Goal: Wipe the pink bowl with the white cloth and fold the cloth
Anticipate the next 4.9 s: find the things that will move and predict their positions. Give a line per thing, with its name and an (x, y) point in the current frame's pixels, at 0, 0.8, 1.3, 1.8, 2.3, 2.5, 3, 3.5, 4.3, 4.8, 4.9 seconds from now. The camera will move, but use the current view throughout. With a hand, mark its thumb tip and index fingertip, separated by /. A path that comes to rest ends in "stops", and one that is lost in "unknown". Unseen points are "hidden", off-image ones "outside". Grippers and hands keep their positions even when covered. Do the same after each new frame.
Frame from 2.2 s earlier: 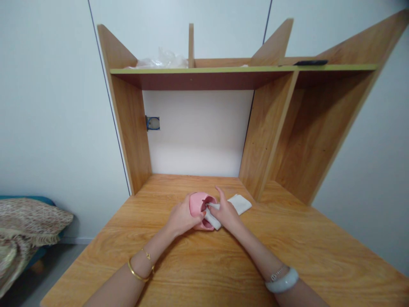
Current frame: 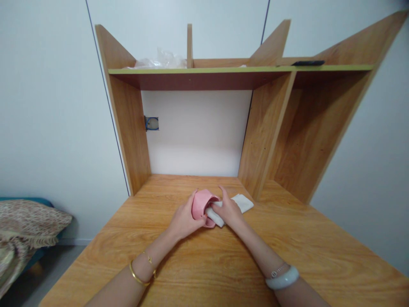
pink bowl: (204, 206) (206, 195) (205, 198) (205, 206) (203, 206) (207, 197) (204, 199) (204, 205) (205, 197) (204, 204) (204, 205)
left hand: (204, 218)/(197, 191) (208, 214)/(191, 187) (207, 216)/(194, 189) (205, 219)/(196, 193) (205, 212)/(192, 191) (208, 212)/(192, 190) (207, 216)/(196, 193) (202, 218)/(195, 191) (207, 208)/(194, 191) (204, 216)/(197, 195) (204, 217)/(198, 195)
right hand: (212, 204)/(219, 188) (215, 198)/(218, 185) (209, 202)/(218, 187) (213, 201)/(222, 184) (215, 202)/(218, 186) (218, 198)/(222, 184) (209, 203)/(218, 188) (213, 202)/(222, 184) (216, 199)/(222, 185) (213, 203)/(220, 187) (213, 203)/(220, 187)

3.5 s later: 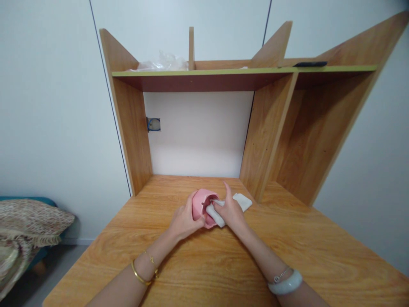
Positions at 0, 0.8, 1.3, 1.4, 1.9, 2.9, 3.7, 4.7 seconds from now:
pink bowl: (205, 206) (206, 198) (205, 205) (205, 206) (203, 209) (206, 197) (205, 210) (206, 199)
left hand: (203, 219)/(196, 193) (208, 210)/(196, 192) (206, 217)/(199, 196) (205, 218)/(199, 196) (199, 216)/(196, 195) (210, 213)/(201, 197) (205, 221)/(201, 200) (209, 216)/(200, 201)

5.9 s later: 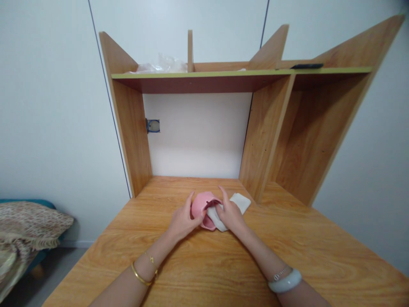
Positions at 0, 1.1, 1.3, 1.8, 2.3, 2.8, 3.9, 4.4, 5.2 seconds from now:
pink bowl: (204, 208) (205, 207) (204, 206) (204, 211) (199, 210) (197, 208) (194, 196) (208, 198) (243, 195)
white cloth: (229, 210) (228, 213) (227, 213) (229, 211) (223, 209) (225, 210) (218, 217) (218, 217) (221, 215)
left hand: (203, 214)/(194, 193) (207, 217)/(198, 197) (207, 217)/(197, 195) (207, 221)/(200, 198) (197, 208)/(195, 200) (190, 200)/(191, 202) (187, 195)/(188, 197) (205, 207)/(198, 191) (210, 230)/(214, 223)
right hand: (218, 205)/(219, 188) (214, 204)/(222, 188) (214, 202)/(222, 187) (214, 204)/(219, 186) (213, 199)/(218, 186) (227, 202)/(222, 199) (223, 193)/(220, 192) (222, 200)/(215, 190) (253, 196)/(253, 194)

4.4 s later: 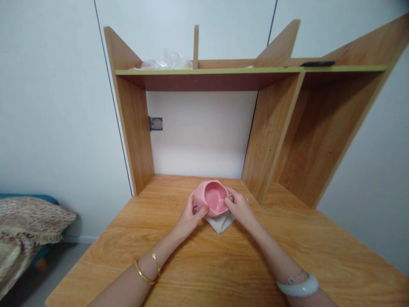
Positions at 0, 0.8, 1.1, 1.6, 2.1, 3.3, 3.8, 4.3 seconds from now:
pink bowl: (212, 198) (246, 196) (232, 199) (243, 197) (243, 200) stops
white cloth: (221, 220) (225, 215) (214, 214) (212, 213) (211, 212) (193, 207) (198, 206) (196, 214)
left hand: (208, 207)/(201, 191) (213, 230)/(217, 223) (207, 217)/(208, 214) (202, 213)/(203, 211) (202, 213)/(202, 210) (167, 193)/(168, 191) (171, 190)/(174, 188) (172, 197)/(177, 197)
right hand: (226, 200)/(218, 190) (257, 196)/(256, 194) (243, 199)/(240, 199) (253, 196)/(250, 195) (254, 197)/(251, 202) (223, 214)/(215, 206) (224, 209)/(223, 205) (220, 207)/(223, 212)

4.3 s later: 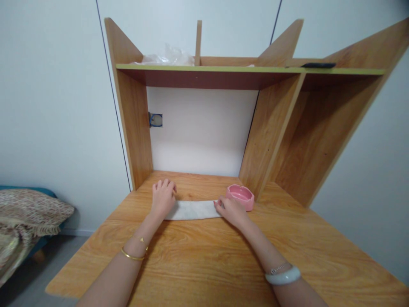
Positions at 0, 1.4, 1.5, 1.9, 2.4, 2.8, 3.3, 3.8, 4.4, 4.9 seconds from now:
white cloth: (193, 210) (196, 208) (200, 208) (208, 210) (206, 215) (203, 214) (203, 215) stops
left hand: (170, 193)/(175, 193) (189, 216)/(199, 208) (190, 214)/(199, 209) (200, 220)/(212, 214) (198, 218)/(208, 213) (181, 202)/(185, 203) (183, 198)/(186, 200) (191, 201)/(192, 201) (196, 207)/(195, 201) (197, 212)/(198, 204)
right hand: (217, 204)/(219, 208) (221, 202)/(221, 197) (226, 197)/(226, 191) (223, 192)/(224, 185) (211, 199)/(209, 193) (215, 196)/(215, 191) (190, 216)/(187, 210) (202, 208)/(196, 203) (207, 207)/(200, 208) (209, 207)/(203, 207)

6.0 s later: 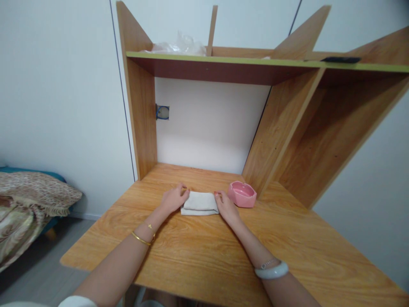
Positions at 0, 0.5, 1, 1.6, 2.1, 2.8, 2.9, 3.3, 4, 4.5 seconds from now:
white cloth: (200, 204) (205, 205) (233, 217) (249, 216) stops
left hand: (189, 192)/(186, 190) (189, 197)/(192, 190) (189, 196)/(193, 191) (188, 196)/(194, 193) (188, 196)/(194, 194) (199, 205)/(197, 196) (198, 205)/(198, 198) unknown
right hand: (216, 194)/(214, 195) (213, 206)/(215, 204) (246, 217)/(250, 205) (262, 217)/(265, 206) (249, 197)/(252, 187) (202, 212)/(207, 198) stops

